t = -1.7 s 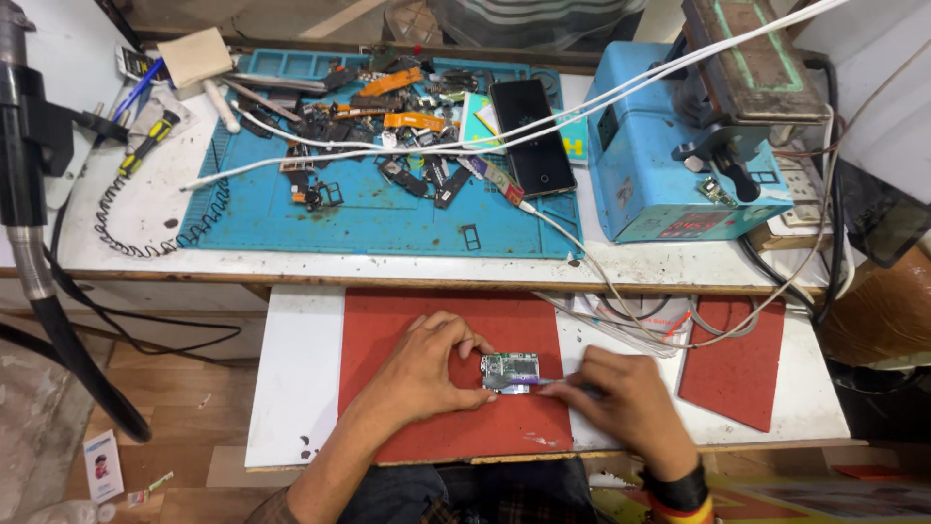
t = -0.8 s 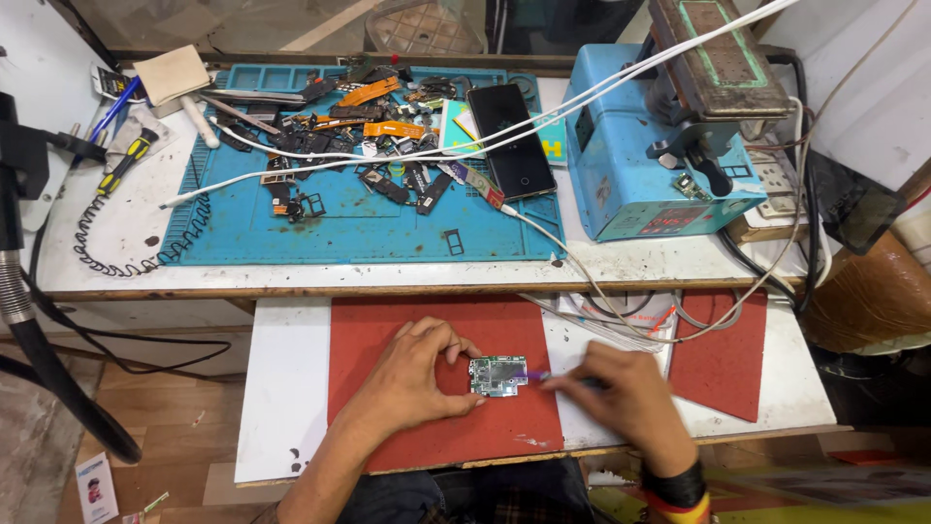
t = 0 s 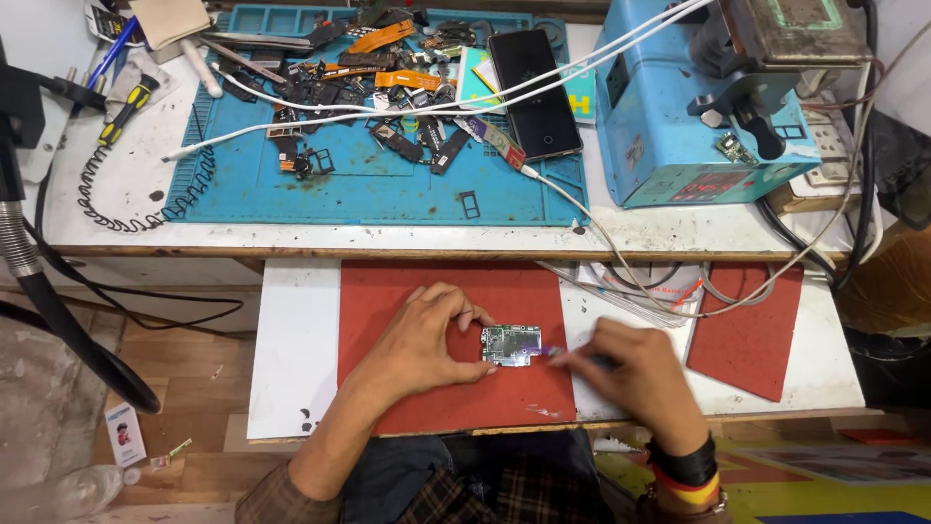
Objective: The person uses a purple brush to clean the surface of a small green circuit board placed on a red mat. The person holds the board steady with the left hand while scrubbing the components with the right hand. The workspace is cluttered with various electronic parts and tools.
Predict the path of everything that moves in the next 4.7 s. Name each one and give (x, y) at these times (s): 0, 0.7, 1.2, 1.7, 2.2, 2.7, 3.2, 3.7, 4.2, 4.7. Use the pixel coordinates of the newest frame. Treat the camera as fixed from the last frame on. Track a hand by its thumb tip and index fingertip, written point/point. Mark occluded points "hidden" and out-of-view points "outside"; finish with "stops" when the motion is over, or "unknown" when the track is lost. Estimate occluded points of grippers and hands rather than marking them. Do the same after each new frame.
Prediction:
purple brush: (553, 352) (549, 354) (549, 360) (560, 354) (577, 339) (568, 362) (580, 333) (559, 341) (548, 351) (567, 339)
right hand: (563, 362)/(571, 361) (559, 368)/(583, 364) (560, 369)/(589, 365) (566, 366)/(598, 362) (586, 347)/(609, 347) (578, 367)/(608, 359) (586, 339)/(615, 338) (563, 355)/(590, 353) (551, 363)/(585, 359) (570, 350)/(605, 352)

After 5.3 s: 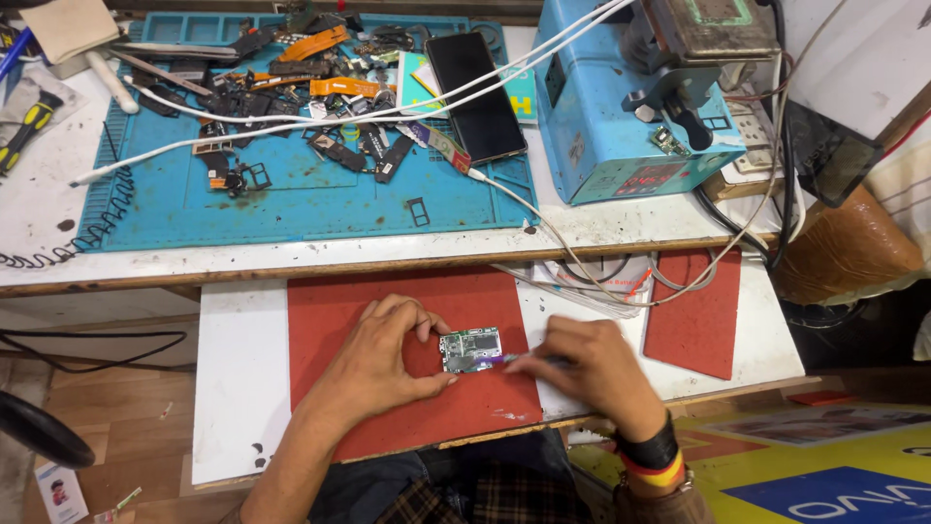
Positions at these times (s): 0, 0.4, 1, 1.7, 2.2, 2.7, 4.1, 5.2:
left hand: (446, 380)/(414, 341) (447, 378)/(417, 341) (451, 377)/(417, 345) (445, 383)/(436, 335) (445, 378)/(415, 345) (447, 377)/(411, 347) stops
right hand: (514, 372)/(543, 365) (508, 373)/(543, 368) (511, 369)/(552, 361) (513, 375)/(549, 367) (512, 369)/(545, 363) (520, 354)/(550, 351) (509, 366)/(549, 358) (512, 372)/(544, 366)

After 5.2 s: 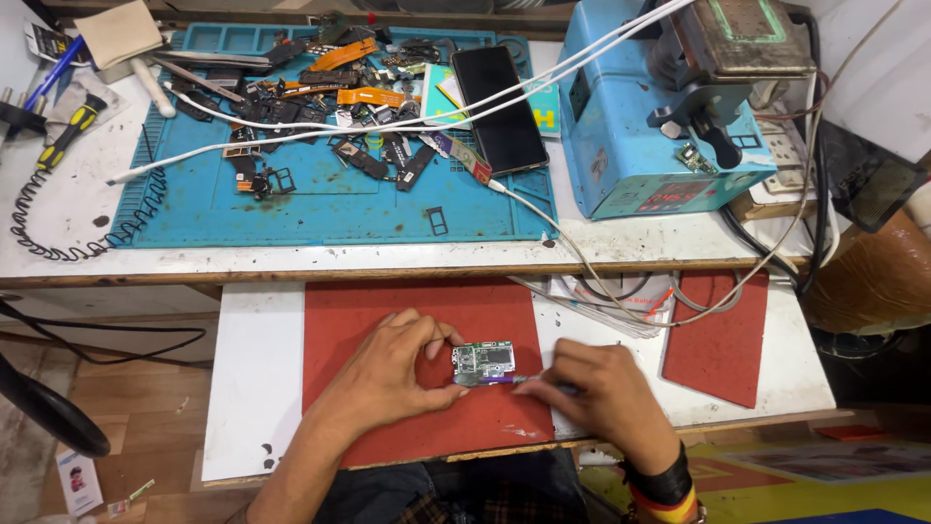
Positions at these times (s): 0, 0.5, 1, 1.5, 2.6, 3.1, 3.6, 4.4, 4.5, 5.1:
purple brush: (516, 380) (529, 376) (548, 361) (547, 359) (540, 363) (518, 373) (534, 360) (513, 381) (538, 355) (514, 377)
left hand: (460, 392)/(421, 357) (454, 392)/(420, 358) (456, 392)/(419, 359) (459, 392)/(422, 360) (457, 392)/(417, 363) (454, 393)/(418, 361) (457, 393)/(418, 361) (455, 396)/(431, 359) (461, 392)/(428, 360) (457, 395)/(449, 351)
right hand: (524, 390)/(558, 386) (534, 385)/(573, 379) (556, 368)/(585, 364) (553, 371)/(585, 367) (545, 376)/(581, 372) (523, 388)/(563, 384) (534, 371)/(573, 369) (518, 394)/(563, 388) (536, 370)/(571, 366) (517, 391)/(566, 385)

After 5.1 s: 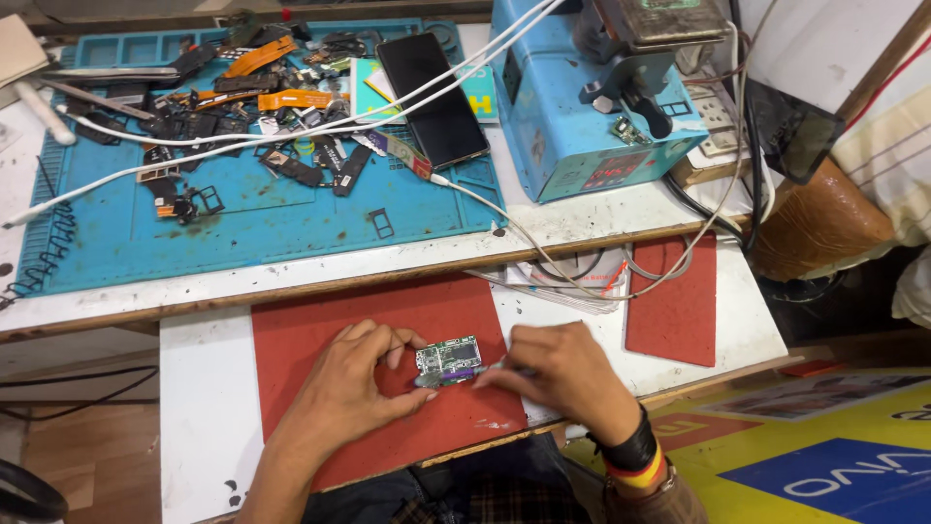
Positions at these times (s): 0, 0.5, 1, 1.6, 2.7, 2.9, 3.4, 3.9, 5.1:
purple brush: (480, 371) (496, 346) (500, 348) (487, 362) (476, 373) (484, 363) (477, 369) (491, 355) (495, 347)
left hand: (425, 397)/(411, 354) (427, 398)/(409, 357) (427, 396)/(391, 369) (426, 397)/(391, 368) (424, 398)/(387, 372) (426, 396)/(389, 371) (425, 396)/(403, 361) (429, 395)/(392, 363) (425, 396)/(413, 354)
right hand: (484, 384)/(532, 371) (494, 361)/(531, 352) (499, 361)/(539, 355) (488, 376)/(526, 364) (486, 383)/(521, 374) (486, 376)/(523, 367) (483, 381)/(523, 371) (493, 367)/(526, 358) (499, 359)/(537, 354)

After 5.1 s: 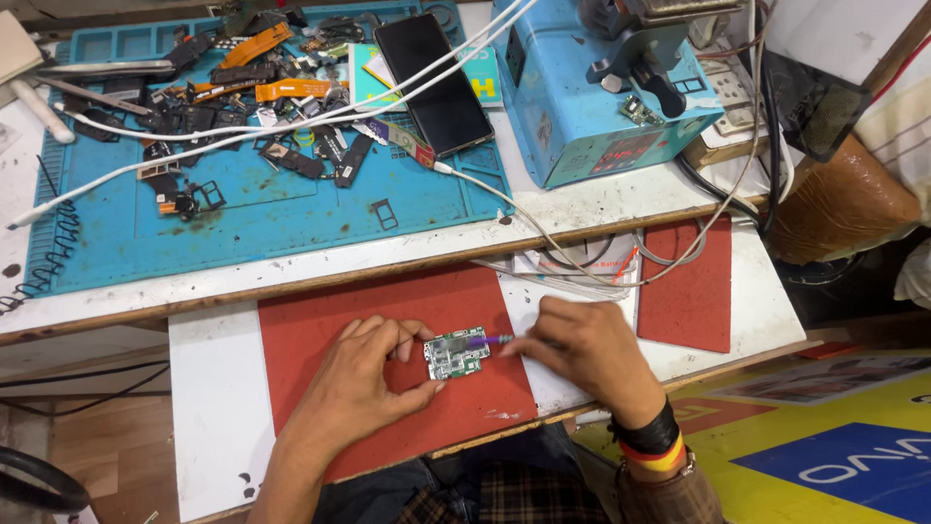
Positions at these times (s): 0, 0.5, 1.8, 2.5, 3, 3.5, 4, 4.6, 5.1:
purple brush: (503, 339) (511, 341) (496, 357) (504, 339) (493, 351) (497, 356) (506, 360) (521, 344) (506, 367)
left hand: (433, 389)/(420, 347) (433, 390)/(424, 344) (435, 390)/(420, 349) (432, 392)/(415, 354) (435, 389)/(392, 362) (431, 387)/(394, 360) (428, 388)/(396, 361) (430, 390)/(385, 362) (432, 388)/(389, 359)
right hand: (507, 351)/(547, 345) (513, 347)/(551, 343) (495, 369)/(538, 358) (508, 350)/(548, 346) (500, 358)/(536, 353) (502, 368)/(535, 356) (516, 369)/(543, 359) (529, 352)/(563, 345) (516, 376)/(545, 362)

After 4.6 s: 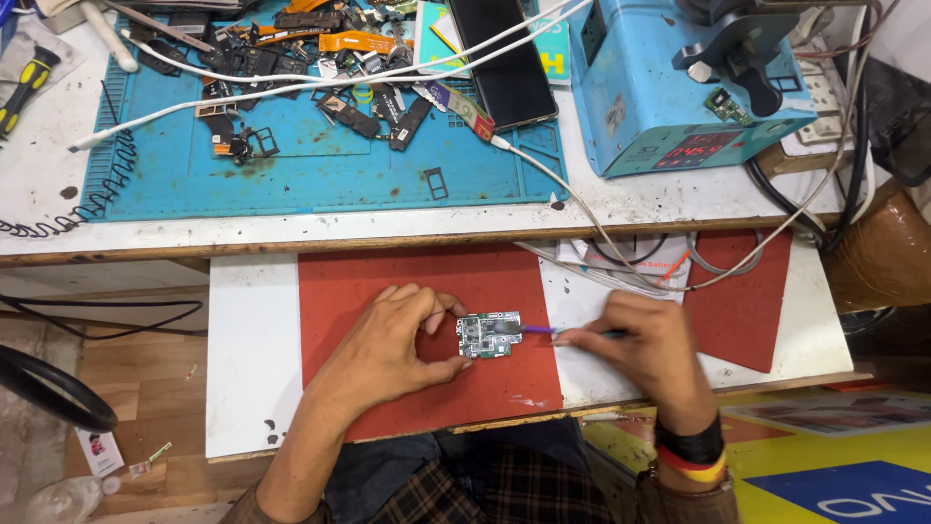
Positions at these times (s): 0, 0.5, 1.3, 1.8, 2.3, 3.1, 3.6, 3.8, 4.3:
purple brush: (556, 332) (538, 353) (562, 322) (557, 325) (539, 349) (556, 326) (556, 327) (554, 327) (545, 339)
right hand: (564, 341)/(600, 339) (548, 364)/(578, 353) (570, 328)/(601, 332) (562, 336)/(590, 340) (545, 362)/(575, 355) (558, 335)/(588, 339) (561, 338)/(586, 340) (563, 336)/(592, 336) (547, 352)/(584, 351)

